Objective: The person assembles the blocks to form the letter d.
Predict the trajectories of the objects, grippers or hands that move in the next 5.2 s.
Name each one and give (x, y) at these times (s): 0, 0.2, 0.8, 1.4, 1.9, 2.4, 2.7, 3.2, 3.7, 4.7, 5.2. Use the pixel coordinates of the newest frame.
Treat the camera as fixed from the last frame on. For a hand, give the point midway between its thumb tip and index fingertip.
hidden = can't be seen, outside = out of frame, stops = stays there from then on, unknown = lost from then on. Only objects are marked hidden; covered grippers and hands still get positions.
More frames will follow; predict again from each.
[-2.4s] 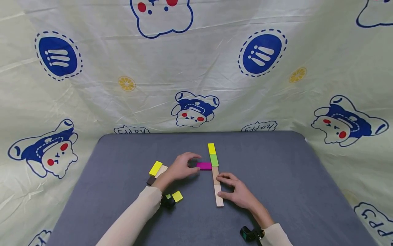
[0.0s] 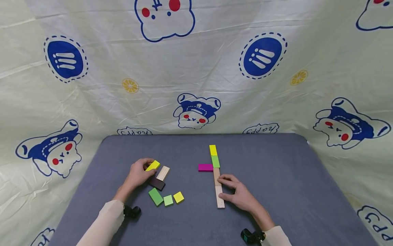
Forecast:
long yellow block: (153, 166) (154, 164) (162, 159) (178, 164) (184, 167) (188, 167) stops
left hand: (162, 164) (163, 162) (171, 157) (188, 162) (194, 165) (197, 166) (198, 167) (200, 167) (200, 167) (190, 163) (177, 162)

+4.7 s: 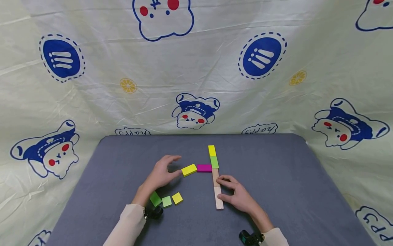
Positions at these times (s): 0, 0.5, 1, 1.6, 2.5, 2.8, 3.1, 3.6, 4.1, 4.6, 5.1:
plain wooden block: (161, 172) (161, 172) (161, 172) (162, 173) (163, 167) (168, 170) (174, 175) (175, 178) (176, 179) stops
left hand: (189, 163) (176, 162) (169, 166) (170, 169) (173, 165) (178, 167) (183, 172) (185, 174) (185, 175) stops

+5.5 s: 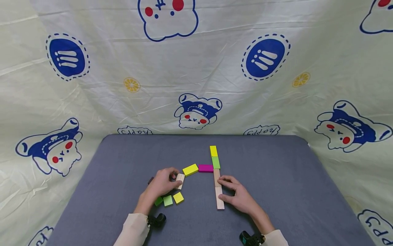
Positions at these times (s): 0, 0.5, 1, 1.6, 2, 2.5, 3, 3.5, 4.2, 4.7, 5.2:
dark brown block: hidden hidden hidden (157, 184) (154, 181) (154, 181) (154, 180) (169, 180) (197, 199) (175, 201) (171, 197)
long green block: (158, 202) (158, 202) (158, 202) (158, 202) (158, 202) (158, 202) (158, 202) (158, 202) (158, 202) (148, 194) (140, 196)
small light green square block: (168, 201) (168, 201) (168, 201) (168, 201) (168, 201) (168, 201) (168, 201) (168, 201) (168, 201) (162, 207) (157, 213)
left hand: (188, 177) (185, 175) (173, 173) (164, 176) (163, 177) (164, 178) (166, 178) (181, 179) (208, 197) (187, 201) (182, 195)

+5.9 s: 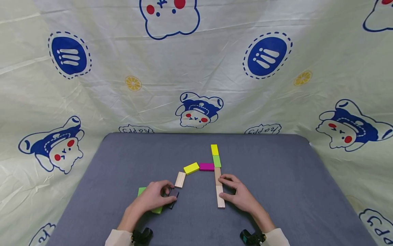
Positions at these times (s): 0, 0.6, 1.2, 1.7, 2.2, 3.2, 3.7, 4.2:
dark brown block: (173, 199) (173, 198) (178, 196) (180, 196) stops
left hand: (183, 192) (181, 195) (185, 194) (186, 193) (187, 182) (181, 187) (183, 194) (181, 192)

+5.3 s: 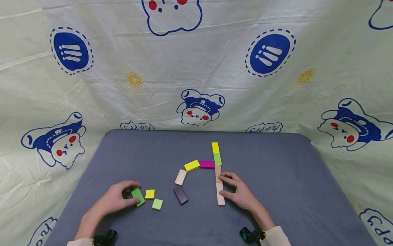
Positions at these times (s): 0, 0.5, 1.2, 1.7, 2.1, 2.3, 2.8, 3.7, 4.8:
long green block: (138, 197) (139, 190) (140, 190) (152, 186) (166, 190) (172, 192) (186, 197) (196, 204) (195, 206)
left hand: (150, 192) (152, 189) (149, 191) (161, 186) (174, 190) (181, 191) (194, 197) (204, 204) (203, 206)

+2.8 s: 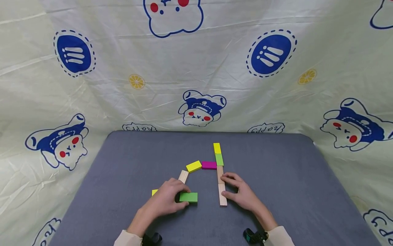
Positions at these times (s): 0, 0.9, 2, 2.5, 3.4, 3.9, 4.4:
long green block: (189, 197) (198, 205) stops
left hand: (196, 198) (206, 205) (205, 207) (201, 201) (166, 190) (165, 192) (165, 193)

